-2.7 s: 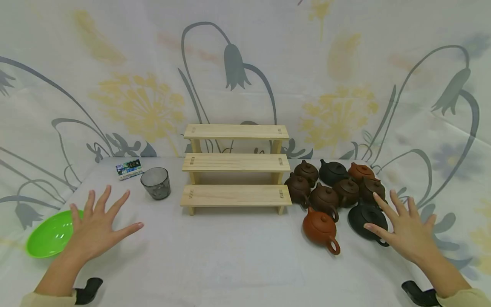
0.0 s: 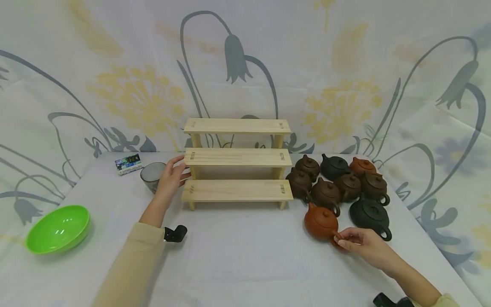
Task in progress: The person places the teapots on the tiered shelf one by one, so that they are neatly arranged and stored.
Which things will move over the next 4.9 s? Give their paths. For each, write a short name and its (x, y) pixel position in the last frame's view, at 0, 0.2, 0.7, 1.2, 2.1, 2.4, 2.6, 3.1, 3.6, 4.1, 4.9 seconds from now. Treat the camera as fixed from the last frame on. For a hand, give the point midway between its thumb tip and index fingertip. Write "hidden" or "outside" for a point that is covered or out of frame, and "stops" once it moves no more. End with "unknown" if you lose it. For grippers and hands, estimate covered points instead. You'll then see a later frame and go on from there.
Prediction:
orange-red clay teapot: (321, 223) (320, 223) (316, 212) (301, 197) (270, 166) (258, 155) (249, 148) (229, 132) (212, 118) (205, 116) (205, 116)
right hand: (337, 240) (338, 240) (335, 229) (322, 212) (290, 178) (277, 166) (268, 158) (246, 139) (228, 124) (219, 121) (241, 127)

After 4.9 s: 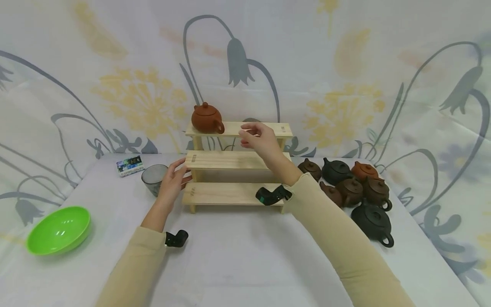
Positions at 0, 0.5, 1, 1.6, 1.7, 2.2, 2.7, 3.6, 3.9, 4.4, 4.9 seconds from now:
round dark brown clay teapot: (331, 194) (331, 194) (331, 194) (331, 194) (331, 194) (331, 194) (331, 194) (328, 199) (328, 199) (331, 193) (326, 179)
right hand: (242, 130) (263, 138) (285, 151) (310, 169) (314, 173) (331, 189) (341, 204) (338, 217) (338, 215) (342, 207) (339, 192)

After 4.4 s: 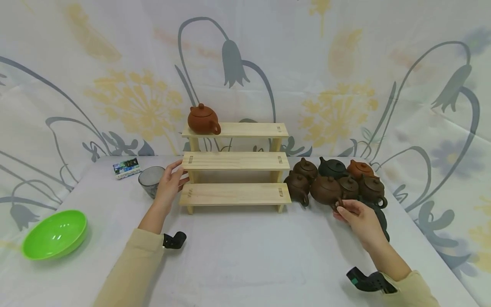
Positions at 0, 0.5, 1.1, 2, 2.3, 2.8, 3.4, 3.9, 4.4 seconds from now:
round dark brown clay teapot: (326, 190) (321, 176) (301, 161) (265, 138) (255, 130) (241, 121) (233, 120) stops
right hand: (338, 205) (335, 190) (318, 174) (283, 149) (271, 141) (255, 131) (247, 128) (249, 130) (271, 139)

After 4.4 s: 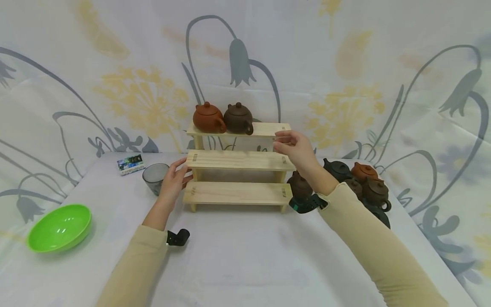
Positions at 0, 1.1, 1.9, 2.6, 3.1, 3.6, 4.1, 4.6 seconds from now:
round dark brown clay teapot: (300, 185) (300, 185) (300, 185) (301, 187) (301, 188) (306, 182) (313, 164) (312, 139)
right hand: (276, 139) (303, 172) (312, 191) (309, 201) (312, 201) (321, 195) (332, 174) (331, 150)

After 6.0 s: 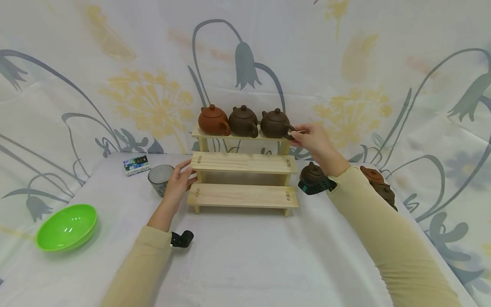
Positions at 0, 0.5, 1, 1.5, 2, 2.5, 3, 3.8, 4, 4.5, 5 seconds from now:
squat dark brown clay teapot: (312, 174) (312, 174) (312, 174) (312, 174) (312, 174) (312, 174) (313, 176) (319, 169) (318, 167) (305, 167) (279, 165)
right hand: (293, 132) (294, 133) (307, 148) (317, 164) (323, 179) (322, 184) (321, 186) (332, 179) (333, 177) (324, 176) (298, 173)

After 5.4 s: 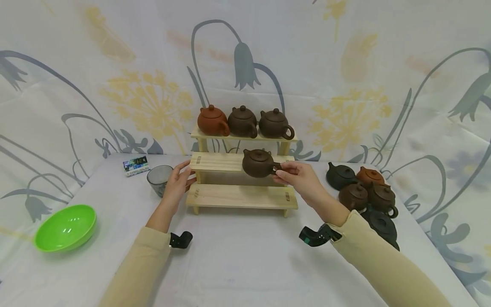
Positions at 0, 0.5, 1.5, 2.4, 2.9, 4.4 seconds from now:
squat dark brown clay teapot: (258, 164) (237, 160) (216, 155) stops
right hand: (278, 171) (256, 166) (234, 161) (250, 166) (270, 170) (343, 206)

